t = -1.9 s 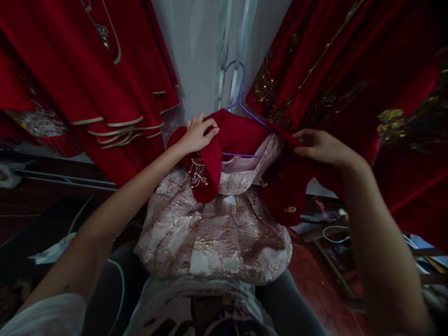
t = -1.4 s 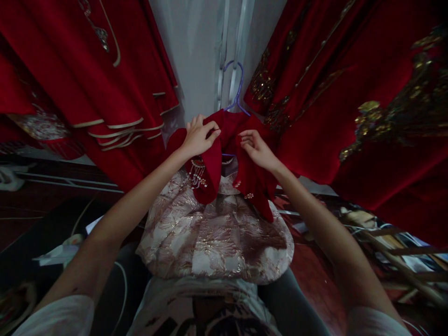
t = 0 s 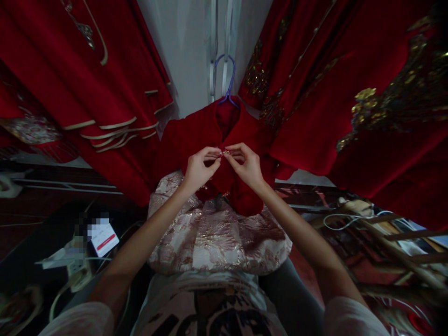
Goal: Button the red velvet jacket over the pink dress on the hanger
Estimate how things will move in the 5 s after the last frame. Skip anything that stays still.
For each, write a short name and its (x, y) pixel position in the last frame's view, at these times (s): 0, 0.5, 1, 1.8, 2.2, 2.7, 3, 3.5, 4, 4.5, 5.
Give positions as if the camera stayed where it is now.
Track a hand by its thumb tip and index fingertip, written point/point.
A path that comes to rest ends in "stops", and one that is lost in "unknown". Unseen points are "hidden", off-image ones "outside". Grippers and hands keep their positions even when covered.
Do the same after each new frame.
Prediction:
left hand: (221, 160)/(222, 153) (224, 157)/(224, 151) (225, 159)/(226, 155) (201, 170)/(199, 165) (203, 165)/(200, 163) (202, 163)/(201, 162) (198, 166)/(198, 161) (199, 164)/(199, 159) (201, 164)/(203, 160) (204, 163)/(202, 161) (202, 162)/(202, 156)
right hand: (226, 155)/(226, 151) (227, 155)/(228, 146) (226, 157)/(230, 147) (261, 165)/(261, 160) (225, 184)/(229, 174) (206, 169)/(209, 161) (211, 164)/(212, 159) (207, 166)/(206, 162) (215, 163)/(213, 161) (210, 161)/(209, 159) (210, 159)/(208, 158)

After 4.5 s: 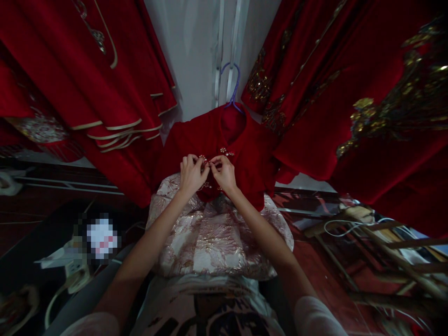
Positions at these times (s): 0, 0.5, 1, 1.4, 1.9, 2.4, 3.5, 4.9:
left hand: (207, 165)/(205, 164) (204, 165)/(205, 159) (205, 162)/(206, 159) (204, 165)/(206, 162) (204, 189)/(209, 182) (209, 188)/(211, 187) (206, 192)/(208, 187) (202, 169)/(203, 168)
right hand: (213, 163)/(212, 162) (212, 162)/(211, 161) (212, 163)/(210, 162) (212, 162)/(210, 162) (219, 191)/(220, 185) (219, 190)/(221, 188) (214, 187)/(213, 185) (218, 198)/(220, 195)

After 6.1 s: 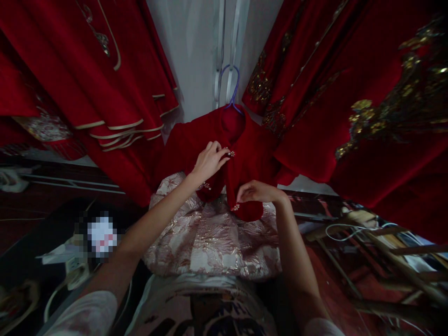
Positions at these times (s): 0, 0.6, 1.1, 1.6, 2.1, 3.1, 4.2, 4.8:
red velvet jacket: (223, 157) (227, 158) (225, 153) (224, 138) (227, 152) stops
pink brocade dress: (217, 230) (217, 230) (217, 230) (217, 230) (216, 217) stops
right hand: (240, 202)/(239, 203) (242, 190)/(237, 186) (215, 139)/(236, 137) (267, 127)/(274, 135) (279, 127)/(271, 150) (280, 165)/(281, 166) (295, 145)/(294, 145) (275, 125)/(272, 120)

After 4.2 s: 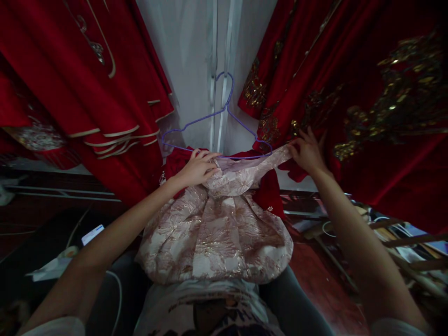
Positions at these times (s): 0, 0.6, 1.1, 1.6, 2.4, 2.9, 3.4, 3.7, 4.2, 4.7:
red velvet jacket: (231, 157) (231, 157) (231, 157) (231, 157) (177, 175) (176, 172) (192, 144) (195, 149) (212, 157) (220, 149)
left hand: (218, 171)/(217, 172) (232, 171)/(232, 172) (162, 154)/(164, 155) (180, 133)/(183, 136) (176, 161)/(174, 159) (162, 137)/(165, 140) (184, 107)/(181, 120) (170, 126)/(166, 132) (228, 132)/(221, 140) (221, 158)/(216, 160)
right hand: (289, 146)/(288, 146) (270, 128)/(267, 123) (269, 129)/(266, 125) (268, 129)/(265, 127) (268, 130)/(265, 129) (267, 130)/(264, 130) (267, 132)/(267, 133) (265, 133)/(266, 133) (262, 137)/(264, 137) (246, 127)/(244, 141)

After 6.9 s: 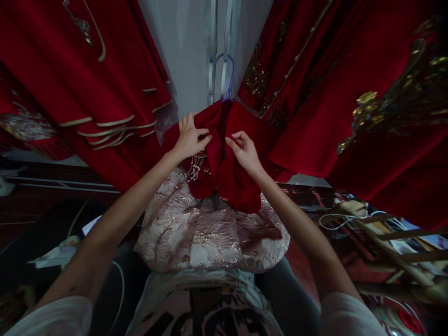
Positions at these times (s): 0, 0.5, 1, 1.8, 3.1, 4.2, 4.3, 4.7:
left hand: (210, 137)/(209, 136) (224, 170)/(222, 171) (219, 158)/(213, 153) (222, 155)/(221, 153) (224, 155)/(224, 151) (218, 162)/(215, 158) (221, 169)/(220, 168) (226, 173)/(230, 172)
right hand: (225, 138)/(231, 141) (226, 152)/(230, 145) (226, 157)/(234, 149) (224, 157)/(223, 149) (227, 154)/(227, 149) (224, 185)/(229, 174) (228, 183)/(232, 181) (256, 179)/(251, 172)

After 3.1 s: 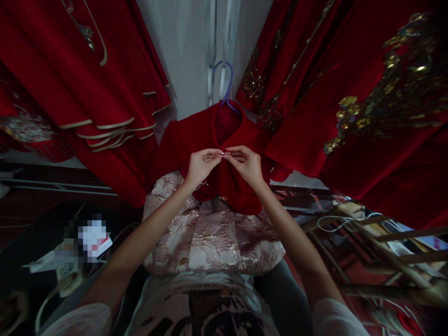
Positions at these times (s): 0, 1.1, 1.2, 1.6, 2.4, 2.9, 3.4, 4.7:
left hand: (223, 157)/(222, 153) (217, 164)/(214, 160) (220, 171)/(219, 170) (225, 174)/(228, 173) (209, 173)/(216, 175) (203, 162)/(197, 161) (199, 159)/(197, 160) (207, 192)/(208, 179)
right hand: (226, 156)/(226, 151) (223, 186)/(227, 176) (227, 184)/(231, 183) (254, 181)/(250, 174) (224, 184)/(228, 177) (215, 182)/(217, 173) (204, 163)/(208, 157) (214, 186)/(218, 182)

